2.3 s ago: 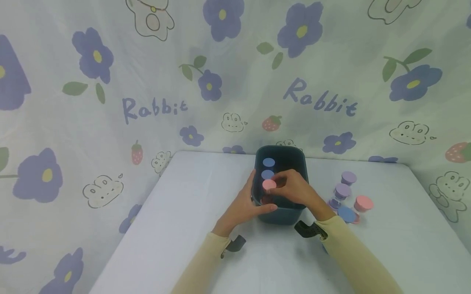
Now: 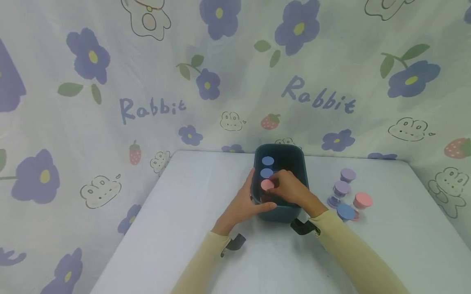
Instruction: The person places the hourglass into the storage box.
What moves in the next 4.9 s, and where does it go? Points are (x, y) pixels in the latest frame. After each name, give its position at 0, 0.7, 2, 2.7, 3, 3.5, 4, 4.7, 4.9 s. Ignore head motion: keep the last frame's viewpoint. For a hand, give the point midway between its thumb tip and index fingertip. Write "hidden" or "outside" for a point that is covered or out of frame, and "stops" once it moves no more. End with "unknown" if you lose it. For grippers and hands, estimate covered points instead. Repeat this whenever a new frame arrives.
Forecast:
right hand: (258, 190) (258, 189) (270, 174) (346, 165) (354, 172) (351, 182) (351, 193) (358, 196) (361, 191)

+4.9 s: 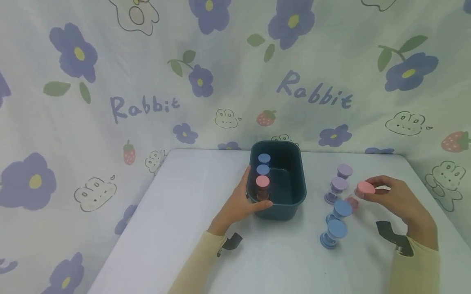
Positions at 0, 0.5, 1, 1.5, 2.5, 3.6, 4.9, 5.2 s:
pink hourglass: (359, 197) (367, 186) (368, 177) (356, 170) (312, 144) (281, 146) (276, 159) (277, 162)
right hand: (358, 188) (363, 177) (366, 168) (355, 159) (309, 127) (274, 136) (270, 152) (270, 156)

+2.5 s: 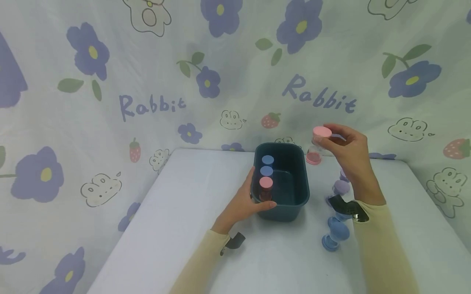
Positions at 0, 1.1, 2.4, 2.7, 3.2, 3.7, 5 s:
pink hourglass: (318, 145) (287, 147) (281, 160) (281, 163) (282, 164) (281, 166) (279, 167)
right hand: (314, 130) (279, 138) (274, 154) (274, 157) (273, 158) (273, 160) (271, 162)

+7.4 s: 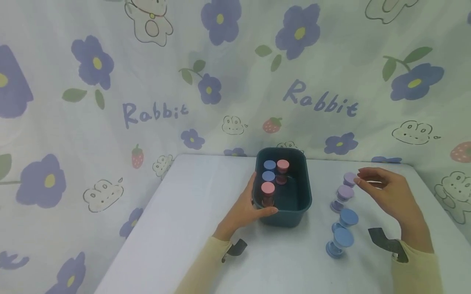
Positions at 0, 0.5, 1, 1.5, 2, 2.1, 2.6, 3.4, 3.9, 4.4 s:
purple hourglass: (341, 199) (341, 199) (341, 199) (342, 198) (342, 197) (341, 197) (343, 192) (335, 165) (319, 160) (303, 161)
right hand: (352, 177) (349, 185) (342, 193) (339, 194) (338, 192) (338, 192) (342, 186) (338, 157) (319, 148) (299, 148)

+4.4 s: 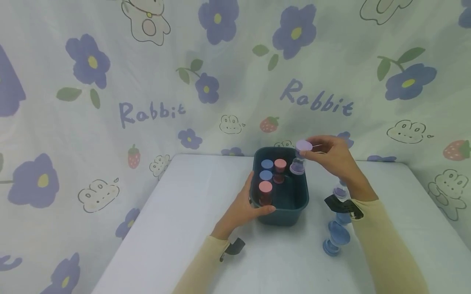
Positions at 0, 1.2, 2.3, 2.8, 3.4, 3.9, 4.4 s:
purple hourglass: (300, 158) (285, 168) (282, 178) (281, 179) stops
right hand: (296, 147) (278, 159) (274, 169) (275, 173) (273, 177) (274, 178) (289, 150)

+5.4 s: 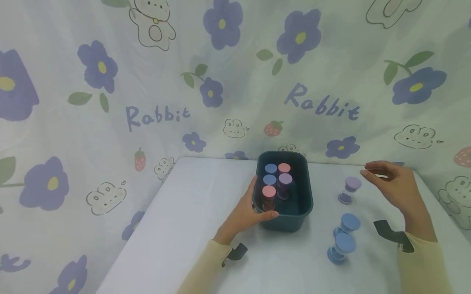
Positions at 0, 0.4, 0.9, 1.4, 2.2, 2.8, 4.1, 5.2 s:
purple hourglass: (349, 191) (349, 191) (349, 191) (350, 190) (352, 186) (352, 179) (318, 170) (290, 179)
right hand: (360, 170) (358, 174) (352, 181) (348, 185) (353, 180) (355, 174) (320, 161) (285, 172)

